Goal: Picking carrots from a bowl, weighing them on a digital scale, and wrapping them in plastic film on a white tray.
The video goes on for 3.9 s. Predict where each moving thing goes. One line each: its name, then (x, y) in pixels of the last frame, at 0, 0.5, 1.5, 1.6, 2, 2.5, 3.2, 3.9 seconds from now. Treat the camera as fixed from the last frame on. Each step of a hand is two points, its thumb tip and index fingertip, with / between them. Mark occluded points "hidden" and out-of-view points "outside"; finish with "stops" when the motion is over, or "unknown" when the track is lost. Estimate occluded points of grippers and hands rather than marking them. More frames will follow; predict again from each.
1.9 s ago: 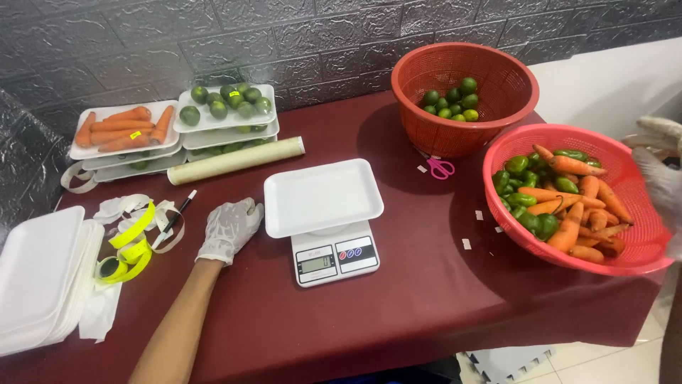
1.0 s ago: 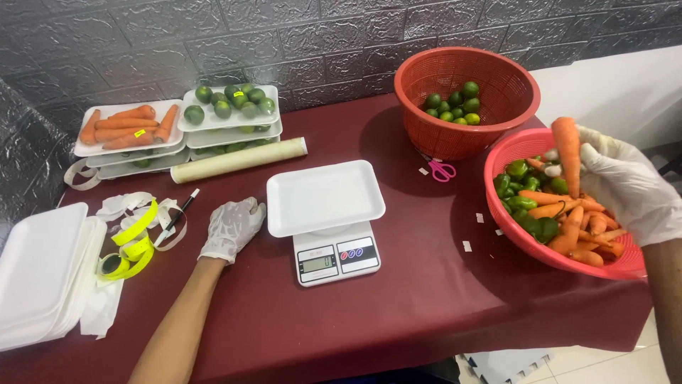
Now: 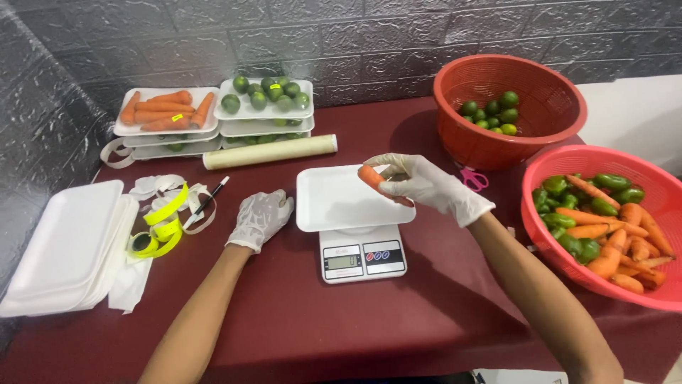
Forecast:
tapered orange carrot: (382, 185) (361, 178) (362, 203) stops
pointed orange carrot: (631, 217) (631, 217) (631, 217) (631, 217) (631, 217) (636, 212) (574, 137) (354, 177)
right hand: (380, 191)/(368, 167) (356, 184)/(349, 161) (458, 148)/(451, 129) (526, 149)/(516, 133) (635, 206)/(617, 206) (609, 215)/(633, 208) (574, 140)/(552, 116) (349, 190)/(339, 173)

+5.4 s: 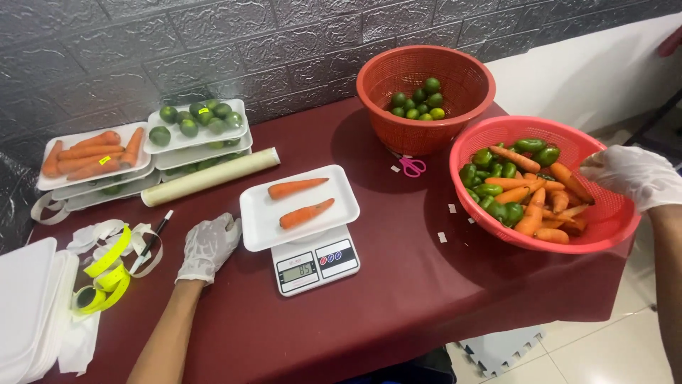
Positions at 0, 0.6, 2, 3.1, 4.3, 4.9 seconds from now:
dark-tipped carrot: (570, 181) (561, 172) (294, 193) (302, 199) stops
right hand: (581, 171)/(597, 193) (566, 164)/(568, 152) (300, 200)/(301, 176) (514, 146)/(505, 143) (499, 184)/(490, 182) (518, 159)/(520, 163)

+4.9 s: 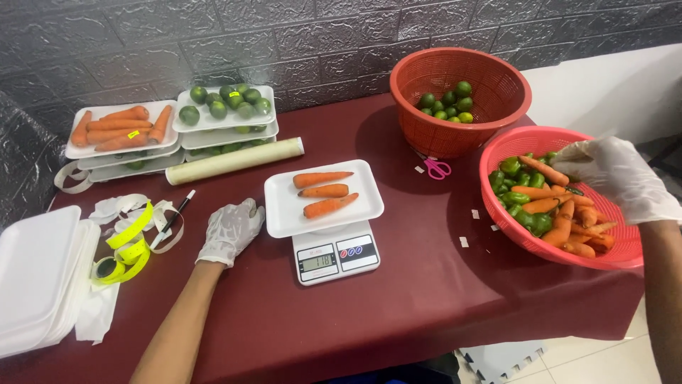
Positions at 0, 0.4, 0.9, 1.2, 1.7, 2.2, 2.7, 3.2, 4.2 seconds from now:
large blemished carrot: (536, 192) (536, 192) (536, 192) (539, 184) (537, 171) (502, 197) (466, 229) (444, 265) (438, 296)
right hand: (551, 170)/(552, 174) (541, 176)/(542, 183) (542, 194)/(540, 198) (551, 181)/(543, 172) (522, 186)/(550, 148) (479, 212)/(506, 183) (446, 243)/(465, 216) (430, 277)/(450, 247) (426, 323)/(480, 253)

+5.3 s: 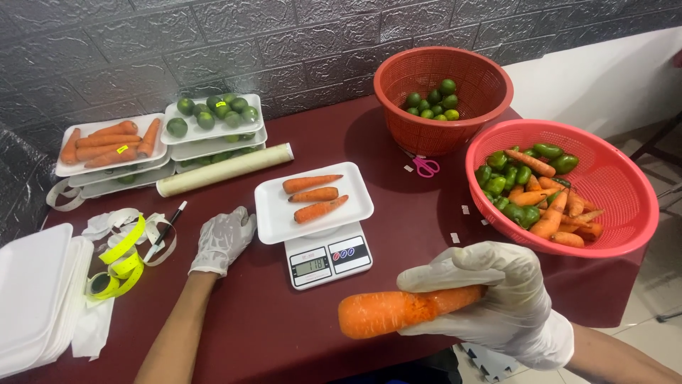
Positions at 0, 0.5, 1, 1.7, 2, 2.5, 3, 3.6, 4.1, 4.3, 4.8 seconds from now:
large blemished carrot: (408, 309) (403, 316) (402, 319) (402, 317) (401, 318) (403, 314) (402, 308) (402, 308) (403, 311) (406, 319) (413, 335)
right hand: (409, 343)/(450, 260) (409, 337)/(430, 265) (411, 335)/(428, 284) (412, 342)/(447, 271) (420, 333)/(443, 274) (402, 347)/(442, 249) (408, 350)/(447, 253) (410, 343)/(424, 286) (433, 308)/(433, 281) (415, 357)/(449, 270) (429, 375)/(446, 251)

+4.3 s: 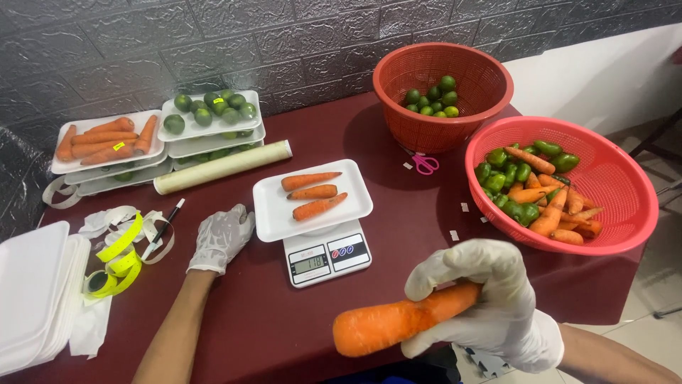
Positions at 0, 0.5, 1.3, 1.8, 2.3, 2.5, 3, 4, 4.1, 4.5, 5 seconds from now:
large blemished carrot: (405, 319) (412, 335) (410, 335) (407, 275) (498, 154) (496, 168) (501, 181) stops
short orange carrot: (529, 195) (529, 195) (529, 195) (529, 195) (529, 195) (529, 195) (529, 195) (533, 186) (539, 176) (499, 166) (405, 187)
right hand: (414, 358)/(448, 270) (428, 376)/(446, 251) (426, 376)/(445, 256) (419, 313)/(445, 212) (488, 160)/(518, 128) (505, 168)/(535, 131) (553, 165)/(550, 152) (551, 185)/(555, 194) (550, 171)/(560, 185) (502, 187)/(498, 175) (408, 193)/(400, 185)

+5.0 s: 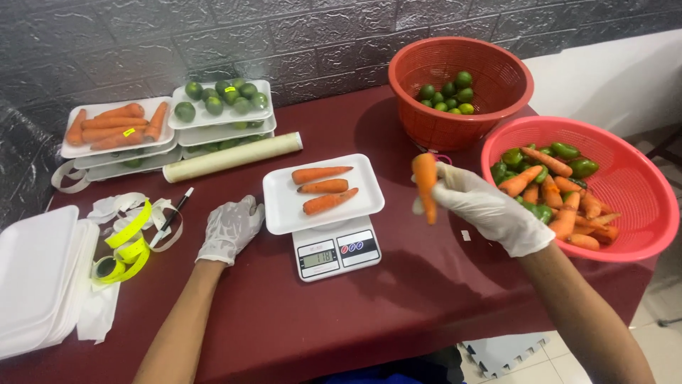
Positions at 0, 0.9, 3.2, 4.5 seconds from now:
short orange carrot: (426, 185) (326, 202) (323, 211) (323, 211)
left hand: (263, 208)/(253, 218) (260, 207)/(250, 218) (260, 209)/(248, 220) (255, 210)/(240, 224)
right hand: (426, 191)/(417, 183) (319, 214)/(317, 193) outside/(507, 353) (560, 199)/(574, 208)

